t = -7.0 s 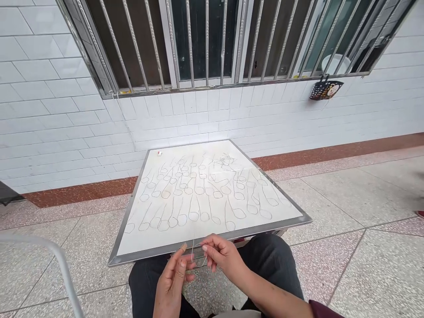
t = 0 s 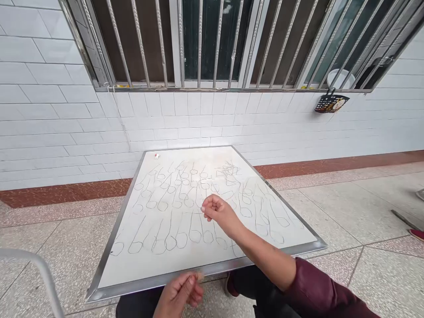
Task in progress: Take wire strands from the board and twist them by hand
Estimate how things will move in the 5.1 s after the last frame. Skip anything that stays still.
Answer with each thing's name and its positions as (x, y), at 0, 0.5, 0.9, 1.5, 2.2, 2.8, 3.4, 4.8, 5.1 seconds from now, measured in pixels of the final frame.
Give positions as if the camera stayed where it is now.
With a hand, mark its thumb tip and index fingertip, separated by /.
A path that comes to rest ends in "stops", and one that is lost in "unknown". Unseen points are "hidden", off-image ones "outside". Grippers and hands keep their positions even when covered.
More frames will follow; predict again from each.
thin wire strand: (201, 209) (179, 292) (180, 295) outside outside outside outside outside outside
left hand: (195, 272)/(200, 275) (151, 298)/(160, 275) (171, 316)/(174, 305) outside/(179, 290) outside/(175, 317) outside outside outside outside
right hand: (201, 208)/(204, 208) (194, 292)/(187, 295) (203, 288)/(200, 290) outside outside/(195, 308) outside/(195, 304) outside outside outside

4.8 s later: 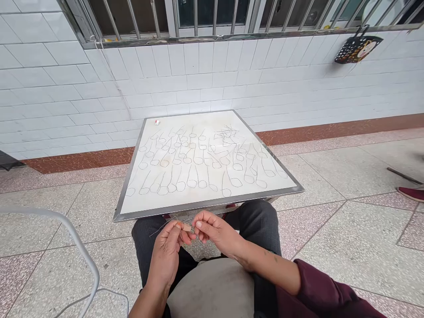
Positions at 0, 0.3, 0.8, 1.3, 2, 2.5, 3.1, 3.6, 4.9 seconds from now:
thin wire strand: (181, 226) (182, 225) (187, 228) (189, 229) (194, 229) (189, 237) (191, 236) (187, 226) (180, 221)
left hand: (183, 223)/(186, 238) (183, 223)/(186, 238) (191, 230)/(196, 244) (192, 234)/(197, 246) (195, 237)/(199, 250) (188, 238)/(191, 254) (192, 238)/(194, 254) (186, 234)/(192, 246) (178, 223)/(185, 217)
right hand: (196, 221)/(194, 226) (196, 223)/(196, 228) (190, 228)/(188, 225) (191, 222)/(189, 227) (193, 204)/(196, 206) (188, 230)/(185, 225) (187, 221)/(190, 220) (200, 197)/(201, 199) (190, 216)/(189, 218)

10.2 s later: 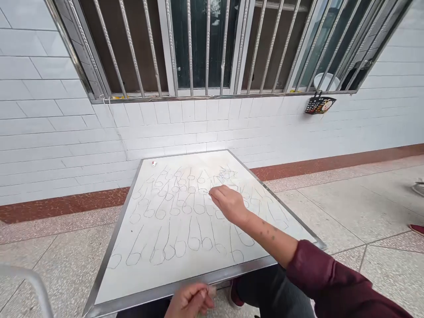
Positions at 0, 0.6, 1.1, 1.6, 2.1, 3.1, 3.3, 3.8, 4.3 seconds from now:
thin wire strand: (210, 193) (189, 313) outside outside outside outside outside outside outside
left hand: (208, 279)/(211, 282) outside/(194, 307) outside outside/(187, 308) outside/(186, 317) outside outside outside outside
right hand: (215, 195)/(211, 197) (201, 309)/(187, 316) outside/(206, 310) outside/(203, 311) outside outside/(195, 314) outside/(199, 310) outside outside

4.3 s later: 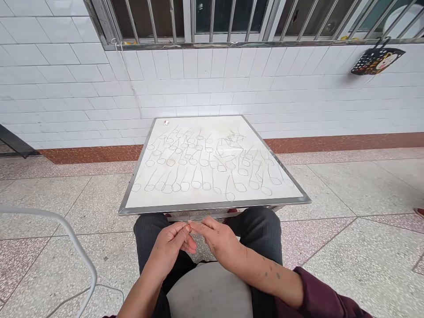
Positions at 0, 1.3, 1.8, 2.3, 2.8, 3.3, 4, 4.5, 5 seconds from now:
thin wire strand: (189, 225) (192, 226) (196, 224) (192, 227) (191, 229) (197, 227) (189, 224) (182, 219) (188, 222)
left hand: (193, 225)/(194, 240) (194, 228)/(201, 240) (197, 230)/(204, 240) (193, 228)/(203, 240) (194, 229)/(201, 241) (201, 237)/(211, 252) (187, 225)/(196, 232) (185, 223)/(191, 237) (184, 223)/(194, 228)
right hand: (201, 234)/(186, 225) (193, 219)/(188, 223) (195, 202)/(197, 205) (198, 211)/(196, 210) (191, 224)/(193, 226) (200, 196)/(202, 200) (197, 225)/(196, 225) (202, 221)/(196, 221) (204, 219)/(196, 219)

